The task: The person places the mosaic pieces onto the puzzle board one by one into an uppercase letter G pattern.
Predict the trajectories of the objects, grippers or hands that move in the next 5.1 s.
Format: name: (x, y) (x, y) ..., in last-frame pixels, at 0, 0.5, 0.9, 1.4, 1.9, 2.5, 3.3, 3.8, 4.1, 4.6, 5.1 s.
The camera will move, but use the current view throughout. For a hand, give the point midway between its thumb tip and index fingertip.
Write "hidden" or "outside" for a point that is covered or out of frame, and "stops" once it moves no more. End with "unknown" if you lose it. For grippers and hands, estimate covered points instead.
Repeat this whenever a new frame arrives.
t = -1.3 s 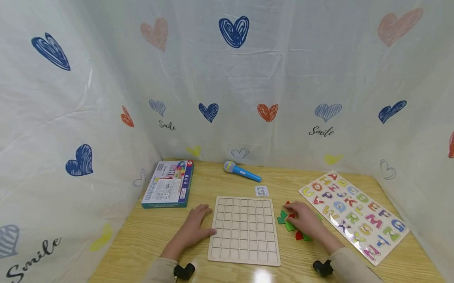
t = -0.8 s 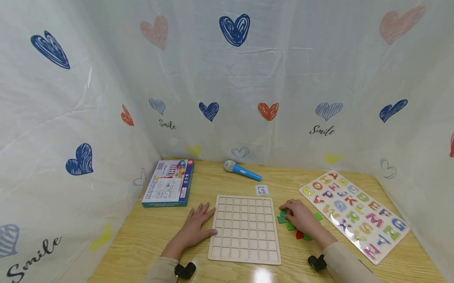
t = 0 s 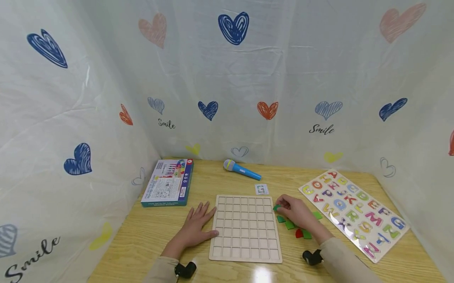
dark green quarter-circle tile: (276, 208) (251, 205) (233, 207) (228, 207) stops
light green square tile: (290, 225) (290, 225) (290, 225) (290, 225) (290, 225) (290, 225) (290, 225) (290, 225) (289, 224) (288, 224) (273, 214)
right hand: (275, 209) (250, 206) (231, 207) (226, 208) (227, 209) (232, 206) (270, 210) (286, 223) (288, 228) (287, 225) (272, 215)

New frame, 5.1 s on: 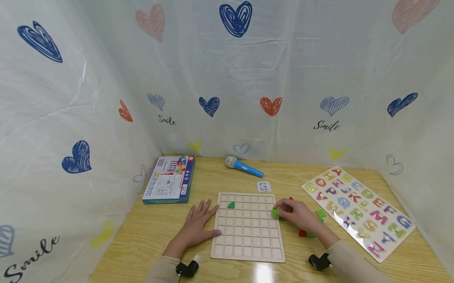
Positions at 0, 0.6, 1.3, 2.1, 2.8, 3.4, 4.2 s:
light green square tile: (275, 213) (249, 207) (238, 205) stops
right hand: (275, 213) (247, 207) (236, 206) (245, 205) (284, 209) (302, 213) (296, 208)

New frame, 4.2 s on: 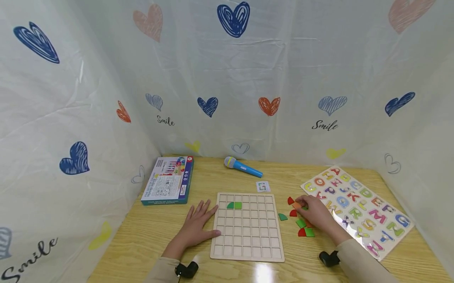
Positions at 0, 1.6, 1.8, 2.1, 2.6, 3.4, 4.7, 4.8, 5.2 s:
orange square tile: (297, 206) (259, 203) (252, 203) (246, 205) stops
dark green quarter-circle tile: (283, 217) hidden hidden hidden hidden hidden (283, 216) (283, 216) (272, 209)
right hand: (295, 208) (258, 204) (251, 204) (244, 205) (243, 208) (261, 208) (281, 218) (281, 217) (269, 208)

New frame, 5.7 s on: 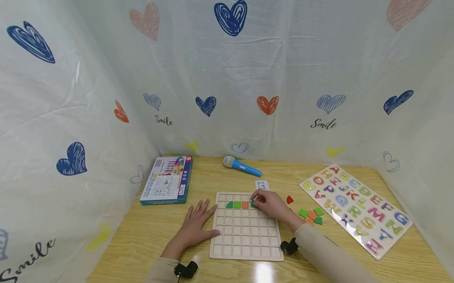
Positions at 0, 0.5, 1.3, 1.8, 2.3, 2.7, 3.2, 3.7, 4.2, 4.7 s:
light green square tile: (303, 213) (303, 213) (303, 213) (303, 213) (303, 212) (302, 212) (295, 209) (270, 209) (245, 210) (231, 210)
right hand: (251, 204) (249, 207) (262, 206) (288, 207) (300, 213) (299, 214) (292, 209) (268, 210) (243, 211) (229, 211)

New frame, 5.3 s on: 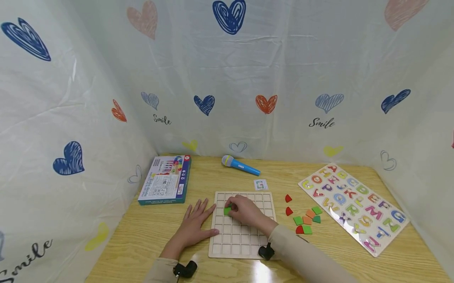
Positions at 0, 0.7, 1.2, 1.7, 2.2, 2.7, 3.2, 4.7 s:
orange square tile: (310, 214) (310, 214) (310, 214) (310, 214) (310, 213) (305, 212) (295, 209) (229, 218)
right hand: (225, 213) (232, 212) (258, 211) (294, 213) (308, 215) (302, 215) (292, 210) (225, 220)

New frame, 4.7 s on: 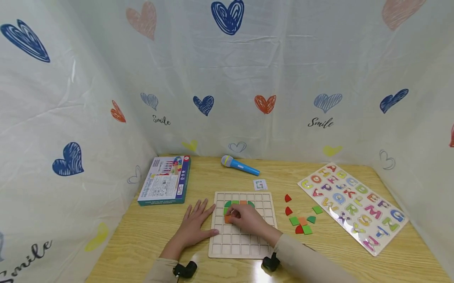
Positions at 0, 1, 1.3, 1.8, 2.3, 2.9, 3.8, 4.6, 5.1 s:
light green square tile: (317, 209) (317, 209) (317, 209) (317, 209) (318, 208) (318, 211) (309, 207) (268, 213) (242, 222)
right hand: (225, 220) (236, 219) (251, 219) (284, 214) (313, 211) (316, 213) (307, 209) (266, 214) (239, 224)

